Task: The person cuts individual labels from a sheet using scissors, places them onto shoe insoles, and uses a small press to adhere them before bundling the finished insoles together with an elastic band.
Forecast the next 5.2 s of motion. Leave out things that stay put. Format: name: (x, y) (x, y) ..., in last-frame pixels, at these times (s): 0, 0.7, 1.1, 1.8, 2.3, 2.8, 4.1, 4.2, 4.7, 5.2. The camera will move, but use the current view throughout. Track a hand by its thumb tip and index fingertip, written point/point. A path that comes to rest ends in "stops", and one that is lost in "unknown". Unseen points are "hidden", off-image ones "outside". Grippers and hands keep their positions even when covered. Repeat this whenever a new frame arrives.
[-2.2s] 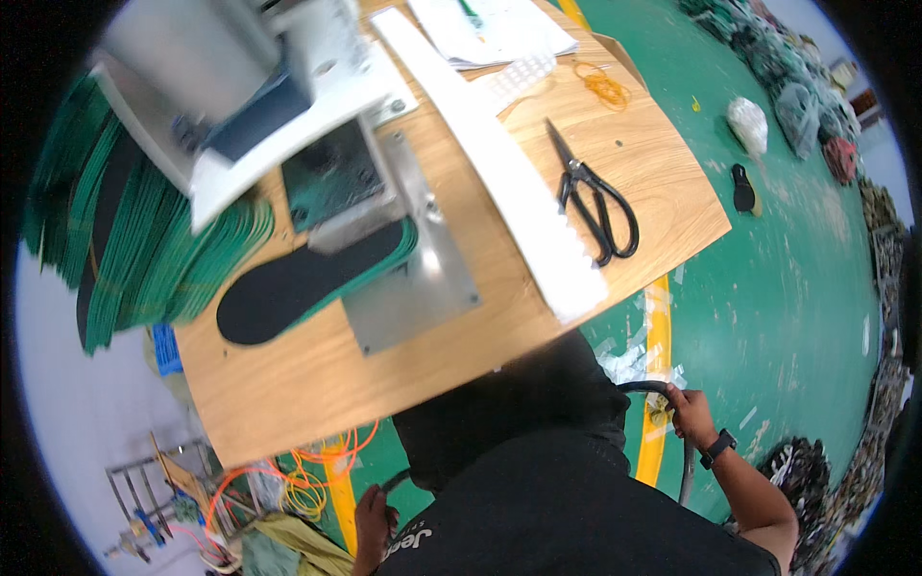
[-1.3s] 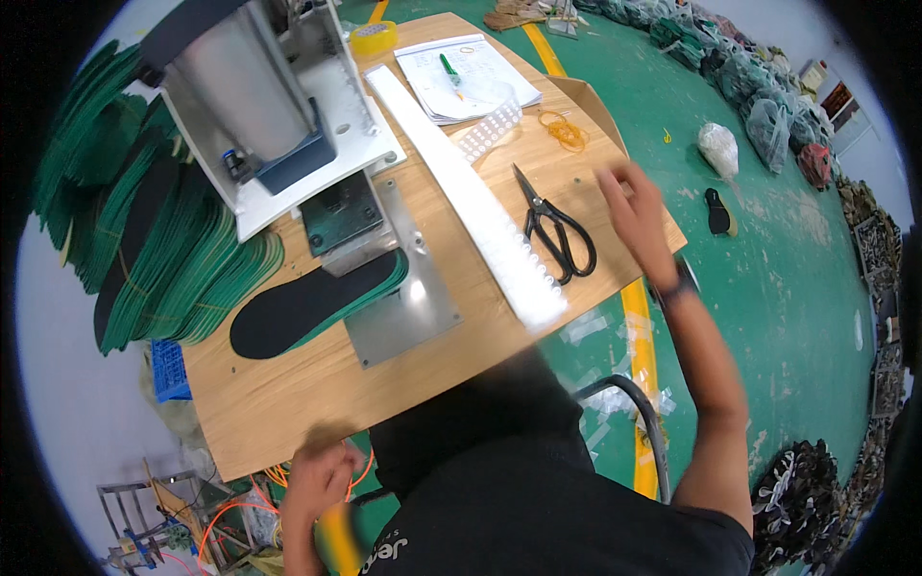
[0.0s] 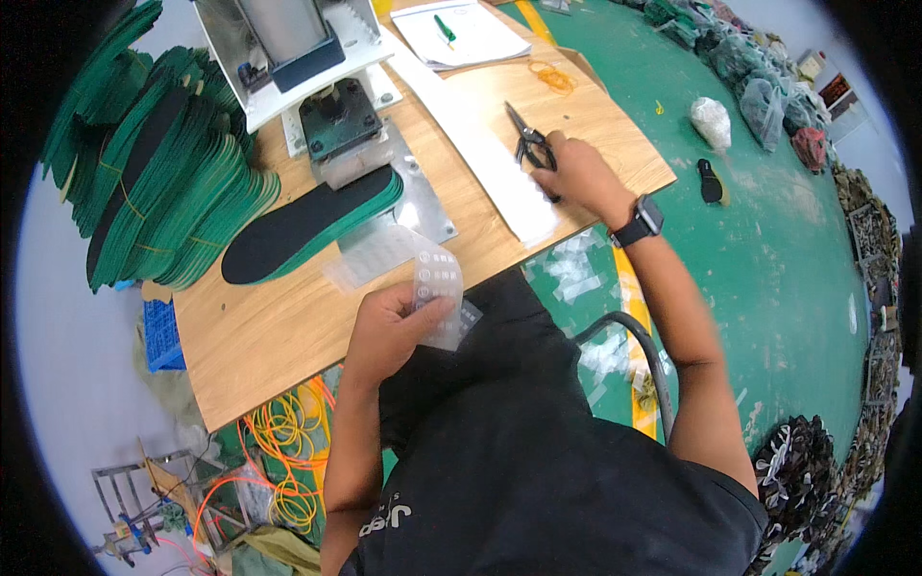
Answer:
translucent label strip: (429, 266) (416, 333) (418, 329) (414, 346) (432, 357) (433, 390) (404, 340) (378, 335) (384, 321) (391, 280)
black scissors: (532, 144) (481, 303) (445, 276) (495, 348) (501, 354) (542, 350) (564, 138) stops
left hand: (440, 302)/(443, 299) (391, 334)/(403, 319) (416, 351)/(414, 329) (401, 334)/(408, 329) (425, 345)/(429, 343) (424, 375)/(426, 376) (357, 302)/(356, 294) (344, 302)/(342, 293) (365, 298)/(356, 292) (353, 258)/(348, 246)
right hand: (543, 171)/(556, 152) (471, 338)/(462, 290) (421, 315)/(428, 257) (510, 395)/(476, 337) (513, 400)/(482, 343) (542, 396)/(524, 339) (382, 317)/(382, 305) (369, 329)/(371, 319) (390, 318)/(400, 319) (398, 264)/(408, 285)

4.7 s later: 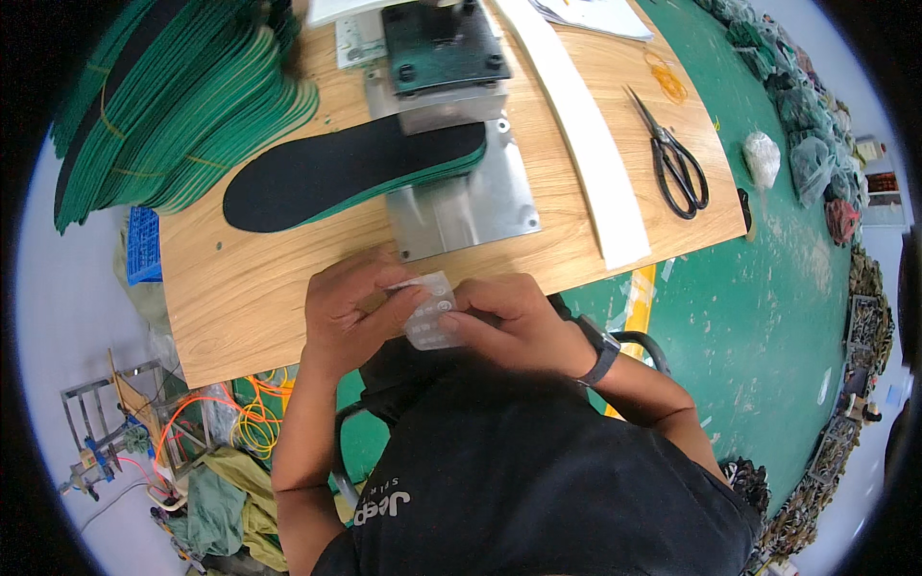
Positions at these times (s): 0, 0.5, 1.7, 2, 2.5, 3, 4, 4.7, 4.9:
translucent label strip: (429, 311) (459, 262) (461, 225) (466, 235) (453, 232) (468, 231) (465, 231) (476, 229) (477, 231)
left hand: (419, 289)/(408, 280) (417, 239)/(412, 220) (392, 186)/(370, 120) (394, 187)/(374, 122) (349, 170)/(350, 138) (318, 156)/(348, 108) (395, 190)/(373, 114) (344, 123)/(348, 129) (346, 121)/(350, 126)
right hand: (448, 324)/(457, 322) (477, 264)/(478, 286) (466, 163)/(461, 190) (471, 160)/(460, 186) (474, 218)/(473, 246) (471, 166)/(466, 191) (478, 173)/(475, 203) (477, 161)/(471, 190) (476, 164)/(468, 189)

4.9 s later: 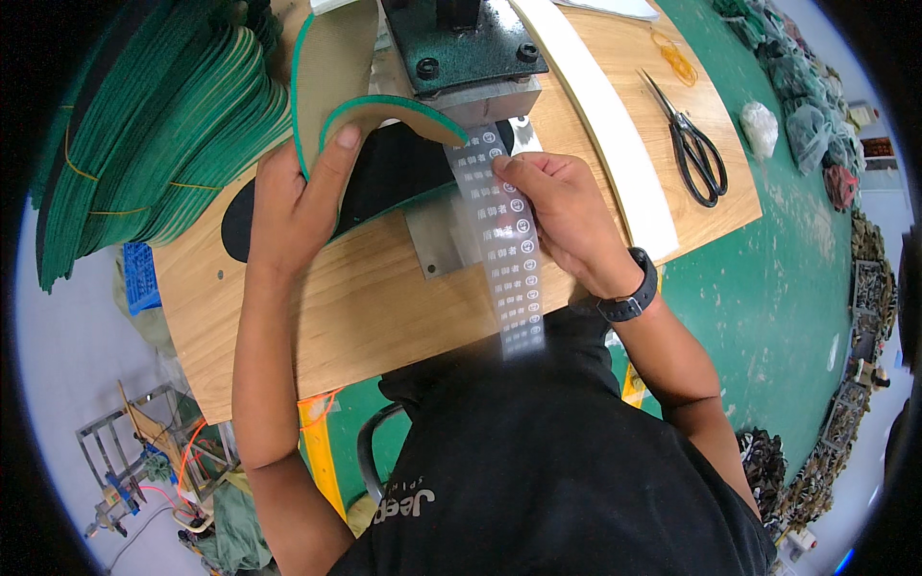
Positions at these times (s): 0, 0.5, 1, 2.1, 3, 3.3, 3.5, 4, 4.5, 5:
translucent label strip: (506, 238) (498, 246) (544, 228) (489, 244) (498, 232) (500, 243) (490, 241) (495, 235) (493, 244) (513, 209)
stack of black and green insoles: (367, 170) (377, 177) (375, 160) (370, 181) (344, 178) (357, 177) (370, 165) (372, 166) (373, 171) (350, 167)
left hand: (353, 128)/(354, 132) (414, 201)/(384, 118) (377, 185)/(372, 130) (402, 200)/(379, 135) (305, 157)/(301, 129) (326, 163)/(320, 127) (367, 185)/(348, 131) (398, 203)/(369, 149) (400, 203)/(357, 109) (351, 173)/(349, 142)
right hand: (499, 164)/(492, 192) (506, 158)/(505, 206) (571, 162)/(551, 175) (496, 168)/(497, 209) (490, 168)/(493, 200) (488, 164)/(493, 199) (485, 160)/(491, 204) (516, 152)/(506, 201) (494, 176)/(499, 210) (545, 162)/(532, 189)

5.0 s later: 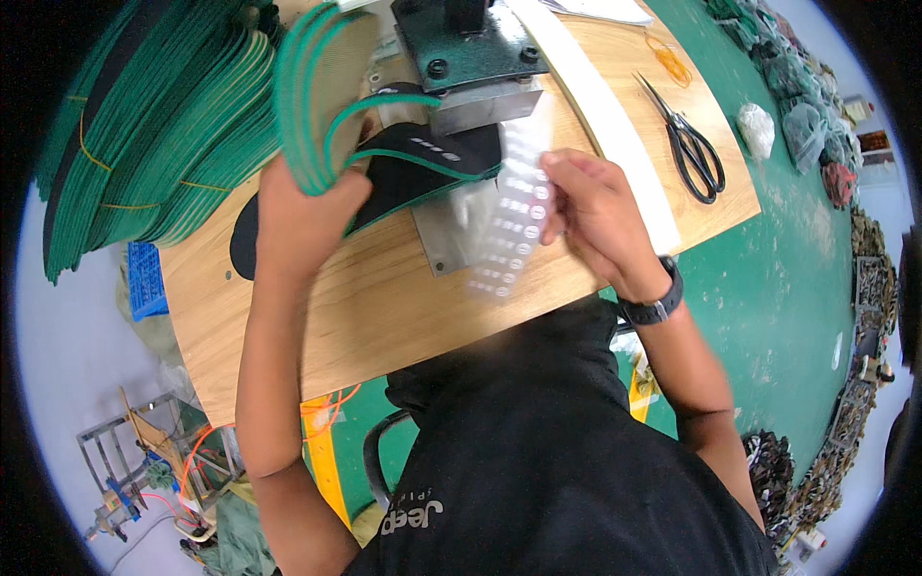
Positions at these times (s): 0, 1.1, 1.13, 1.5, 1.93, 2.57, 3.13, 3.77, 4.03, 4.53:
translucent label strip: (516, 206) (490, 232) (492, 230) (534, 214) (495, 215) (492, 222) (527, 206) (493, 209) (496, 220) (501, 207)
stack of black and green insoles: (357, 166) (384, 177) (384, 174) (360, 169) (343, 173) (394, 167) (368, 156) (327, 171) (339, 162) (364, 170)
left hand: (358, 171)/(356, 142) (404, 210)/(373, 107) (404, 208)/(372, 106) (360, 176)/(346, 122) (321, 163)/(316, 135) (405, 209)/(369, 108) (366, 189)/(349, 129) (311, 168)/(304, 151) (343, 167)/(322, 143) (387, 206)/(359, 132)
right hand: (545, 159)/(533, 186) (492, 163)/(510, 207) (492, 166)/(506, 206) (541, 155)/(537, 181) (489, 168)/(501, 197) (498, 166)/(514, 210) (538, 164)/(541, 198) (488, 170)/(510, 203) (488, 170)/(513, 208) (510, 176)/(518, 207)

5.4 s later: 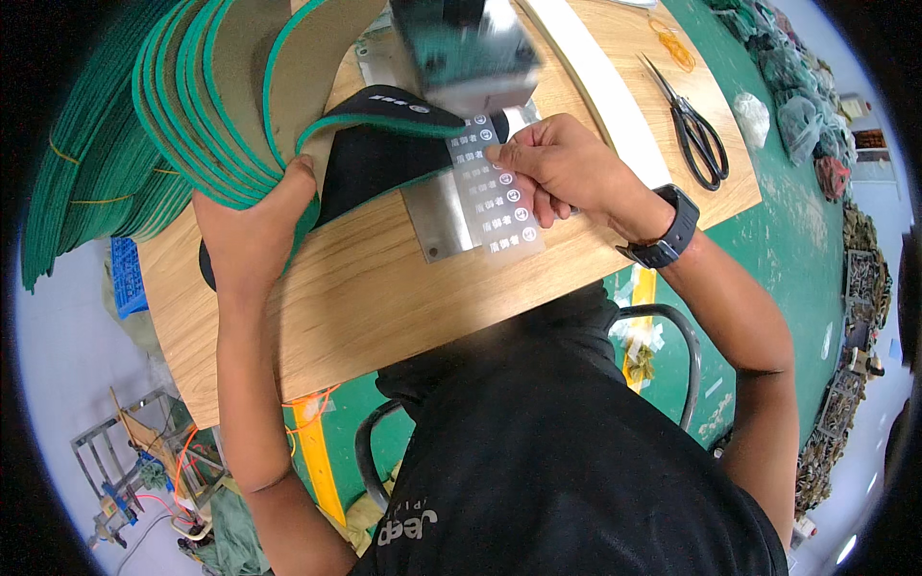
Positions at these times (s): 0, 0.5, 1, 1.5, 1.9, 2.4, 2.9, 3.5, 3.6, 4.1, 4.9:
translucent label strip: (493, 187) (495, 196) (538, 162) (488, 179) (496, 172) (492, 189) (524, 155) (560, 137) (561, 138) (569, 144) (582, 153)
stack of black and green insoles: (305, 144) (373, 145) (366, 139) (302, 144) (304, 149) (316, 148) (319, 160) (317, 216) (319, 219) (307, 271) (784, 144)
stack of black and green insoles: (69, 137) (69, 137) (69, 137) (69, 137) (69, 137) (69, 137) (69, 137) (69, 137) (69, 137) (69, 137) (99, 100)
left hand: (302, 158)/(281, 129) (382, 191)/(346, 80) (365, 182)/(339, 89) (292, 167)/(278, 157) (296, 166)/(281, 154) (309, 170)/(285, 158) (316, 193)/(283, 139) (299, 263)/(266, 177) (309, 269)/(258, 192) (271, 348)/(200, 286) unknown
right hand: (491, 153)/(516, 188) (501, 155)/(515, 192) (555, 134)/(559, 171) (485, 155)/(519, 195) (488, 156)/(523, 192) (486, 157)/(515, 195) (540, 147)/(544, 174) (577, 150)/(588, 129) (496, 281)/(500, 247) (359, 296)/(321, 240) (795, 147)/(788, 143)

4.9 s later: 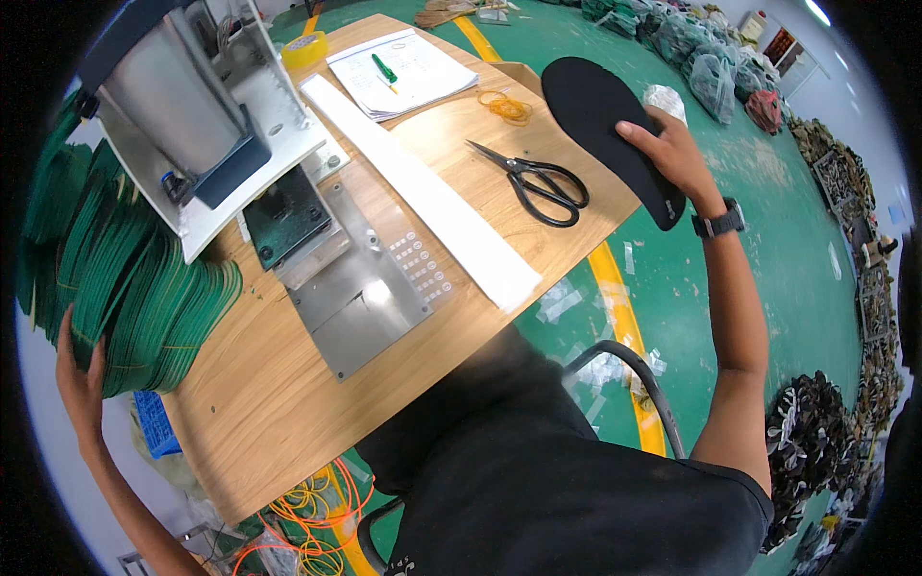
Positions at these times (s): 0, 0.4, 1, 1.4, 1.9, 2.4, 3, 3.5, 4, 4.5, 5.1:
stack of black and green insoles: (608, 132) (554, 136) stops
stack of black and green insoles: (104, 295) (79, 443) (282, 424) (356, 408) (351, 469) (308, 395) (308, 393) (305, 392) (304, 398) (304, 393) (314, 404)
yellow elastic band: hidden hidden (309, 451) (300, 430) (289, 401) (279, 370) (342, 316) (350, 300) (390, 311) (394, 320) (398, 313)
right hand: (621, 127)/(627, 124) (544, 126)/(560, 106) (337, 454)/(341, 447) (477, 500)/(355, 430) (384, 475)/(308, 411) (307, 439)/(264, 398) (359, 398)/(327, 344) (352, 395)/(319, 341) (384, 382)/(340, 319) (374, 378)/(334, 324) (366, 348)/(356, 322)

